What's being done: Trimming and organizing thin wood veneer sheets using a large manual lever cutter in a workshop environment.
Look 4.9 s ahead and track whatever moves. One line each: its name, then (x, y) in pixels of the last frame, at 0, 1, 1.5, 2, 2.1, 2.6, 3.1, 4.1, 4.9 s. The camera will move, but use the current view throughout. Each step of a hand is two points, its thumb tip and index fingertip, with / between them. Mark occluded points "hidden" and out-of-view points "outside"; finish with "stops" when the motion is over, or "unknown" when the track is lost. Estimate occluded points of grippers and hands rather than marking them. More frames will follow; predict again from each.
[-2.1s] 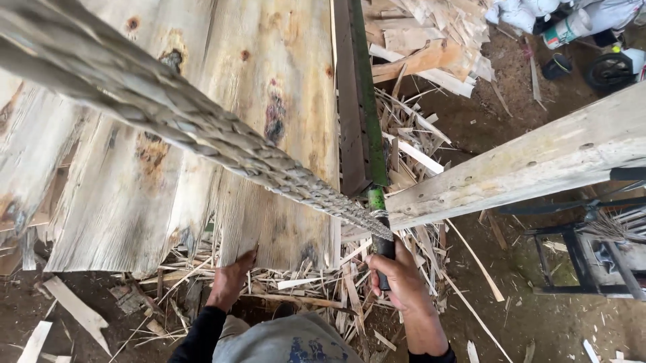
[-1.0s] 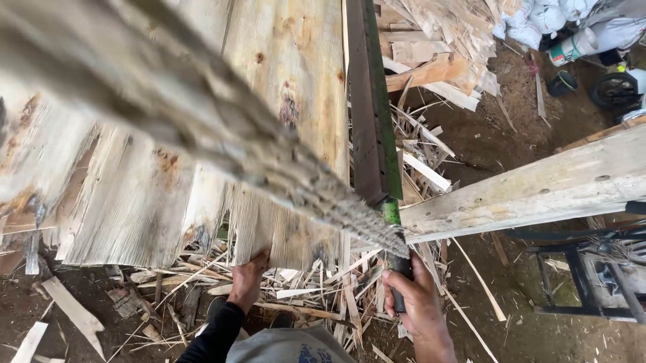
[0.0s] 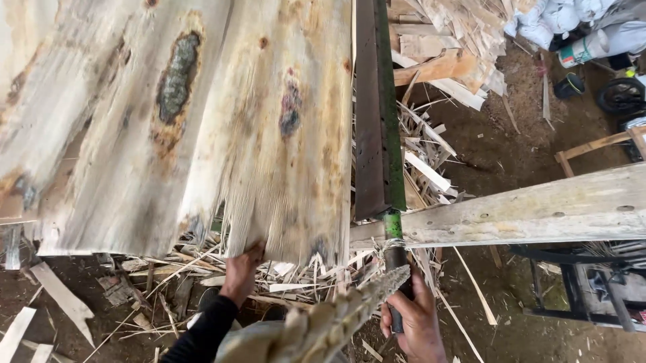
green lever cutter blade with black handle: (384, 151) (372, 154) (368, 160) (359, 157) (360, 157) (372, 167) (382, 168) (382, 154) (387, 153)
yellowish veneer sheet with reddish knot: (286, 126) (282, 133) (275, 141) (281, 144) (279, 143) (315, 138) stops
split veneer sheet with grey bark patch: (141, 121) (141, 121) (141, 121) (141, 121) (141, 121) (141, 121) (141, 121) (190, 91) (190, 126)
left hand: (246, 262)/(254, 256) (261, 246)/(263, 242) (265, 239)/(268, 237) (263, 235)/(271, 237) (258, 234)/(268, 238) (215, 223)/(224, 218) (198, 226)/(196, 226) (203, 206)/(212, 200) (156, 217)/(172, 211)
right hand: (387, 292)/(397, 255) (365, 281)/(370, 267) (359, 285)/(368, 269) (334, 287)/(345, 273) (344, 287)/(356, 267) (368, 269)/(373, 250) (376, 265)/(376, 257) (376, 264)/(378, 261) (296, 235)/(306, 216)

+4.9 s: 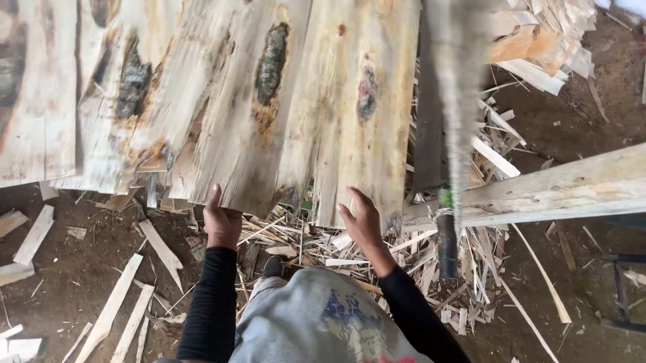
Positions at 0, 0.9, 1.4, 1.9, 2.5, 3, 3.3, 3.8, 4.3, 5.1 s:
yellowish veneer sheet with reddish knot: (358, 106) (305, 101) (328, 94) (345, 93) (349, 99) (348, 113) stops
split veneer sheet with grey bark patch: (242, 101) (196, 106) (236, 103) (236, 109) (246, 101) (226, 98) (209, 116) (222, 129) (228, 129) (228, 108)
thin veneer sliver: hidden hidden hidden hidden hidden (290, 88) (288, 87) (285, 86) (305, 99) (314, 109)
left hand: (215, 185)/(228, 182) (194, 192)/(187, 193) (215, 85)/(184, 73) (205, 83)/(171, 75) (211, 80)/(206, 81) (189, 75)/(182, 70) (164, 92)/(160, 92) (175, 95)/(167, 94) (175, 88)/(152, 78) (280, 111)/(279, 89)
right hand: (339, 206)/(349, 189) (297, 148)/(304, 130) (312, 123)/(319, 107) (303, 93)/(307, 77) (296, 96)/(298, 82) (298, 96)/(300, 84) (300, 94)/(302, 81) (284, 91)/(287, 102) (305, 93)/(301, 96) (315, 90)/(309, 94)

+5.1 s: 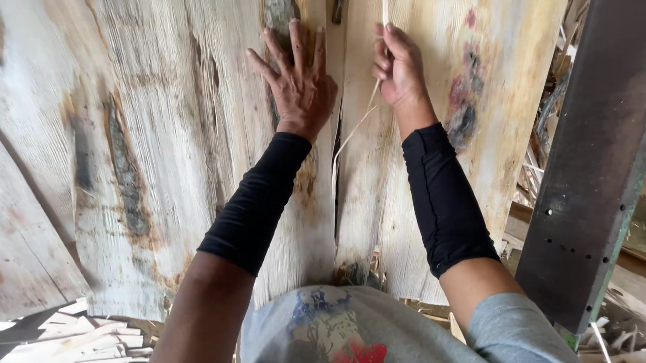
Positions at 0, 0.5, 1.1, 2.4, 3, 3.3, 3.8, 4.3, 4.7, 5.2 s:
yellowish veneer sheet with reddish knot: (454, 121) (454, 121) (454, 121) (454, 121) (454, 121) (454, 121) (454, 121) (454, 121) (454, 121) (444, 99)
split veneer sheet with grey bark patch: (222, 111) (226, 113) (272, 150) (164, 144) (222, 128) (209, 139) outside outside stops
thin veneer sliver: (382, 66) (370, 95) hidden hidden hidden hidden hidden hidden hidden hidden
left hand: (319, 78)/(319, 29) (354, 103)/(334, 64) (334, 212)/(324, 177) outside/(183, 355) (136, 288)/(169, 259) (7, 349)/(65, 278) outside (230, 304)/(238, 274) (310, 288)/(321, 266) (292, 258)/(293, 250)
right hand: (390, 31)/(377, 33) (380, 66)/(373, 69) (416, 191)/(434, 170) (262, 321)/(266, 287) (305, 318)/(329, 270) (282, 281)/(294, 251) (113, 314)/(129, 255) (402, 285)/(428, 285) (464, 298)/(480, 301) (451, 310)/(448, 296)

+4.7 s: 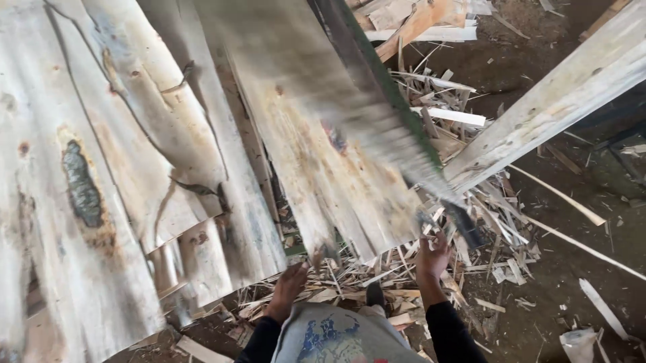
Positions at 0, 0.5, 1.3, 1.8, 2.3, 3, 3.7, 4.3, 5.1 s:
green lever cutter blade with black handle: (396, 106) (382, 121) (393, 112) (392, 103) (380, 104) (386, 106) (410, 97) (454, 89) (466, 82)
yellowish veneer sheet with reddish knot: (328, 146) (302, 143) (313, 153) (309, 156) (292, 130) (298, 140) (309, 141) (304, 118) (311, 124)
left hand: (296, 274)/(303, 266) (281, 271)/(282, 270) (301, 247)/(288, 236) (299, 264)/(294, 260) (278, 199)/(265, 194) (278, 219)/(271, 211) (275, 232)/(277, 230) (269, 224)/(262, 216) (275, 232)/(265, 227)
right hand: (422, 237)/(436, 234) (412, 245)/(407, 242) (432, 230)/(426, 207) (455, 218)/(440, 199) (464, 213)/(448, 188) (465, 213)/(448, 189) (447, 221)/(434, 197) (448, 223)/(432, 192) (461, 218)/(443, 189)

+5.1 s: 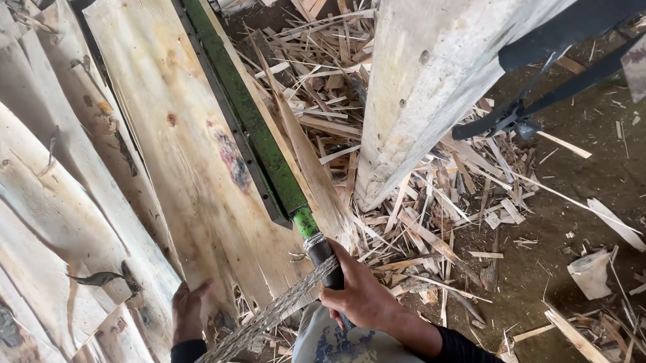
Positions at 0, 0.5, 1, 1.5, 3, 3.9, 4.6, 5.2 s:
green lever cutter blade with black handle: (264, 146) (269, 150) (270, 152) (268, 154) (270, 159) (278, 155) (269, 157) (271, 149)
yellowish veneer sheet with reddish knot: (207, 161) (200, 159) (201, 162) (203, 157) (203, 156) (207, 143) (202, 136) (200, 137)
left hand: (208, 282)/(203, 275) (201, 277)/(193, 270) (212, 273)/(204, 270) (213, 270)/(206, 263) (207, 269)/(202, 260) (206, 237)/(202, 231) (203, 234)/(200, 229) (204, 240)/(199, 233)
right hand: (322, 296)/(318, 243) (323, 294)/(322, 238) (327, 291)/(325, 236) (327, 292)/(328, 236) (328, 291)/(333, 241) (338, 291)/(343, 244) (327, 292)/(339, 245) (333, 280)/(343, 249)

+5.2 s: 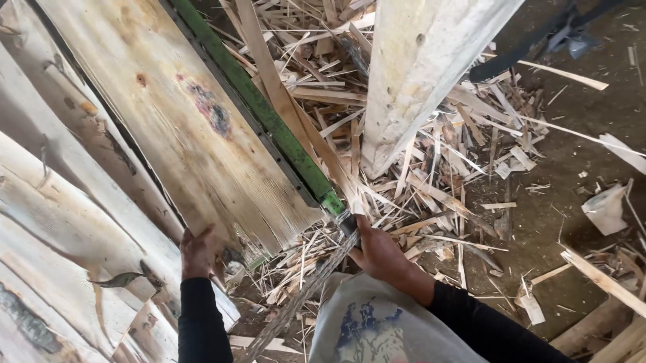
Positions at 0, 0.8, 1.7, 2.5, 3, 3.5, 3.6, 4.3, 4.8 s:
yellowish veneer sheet with reddish knot: (192, 121) (235, 166) (208, 145) (213, 143) (213, 127) (200, 112) (204, 116) (200, 112) (227, 127)
left hand: (212, 227)/(206, 220) (258, 281)/(250, 268) (260, 263)/(260, 261) (261, 257)/(255, 252) (251, 231)/(247, 226) (240, 215)/(235, 209) (241, 215)/(235, 209) (244, 210)/(240, 210) (250, 208)/(243, 198)
right hand: (350, 251)/(357, 219) (351, 251)/(345, 215) (342, 254)/(344, 210) (345, 249)/(344, 217) (354, 253)/(356, 214) (353, 255)/(361, 211) (355, 254)/(362, 212) (356, 246)/(362, 212) (364, 242)/(362, 213)

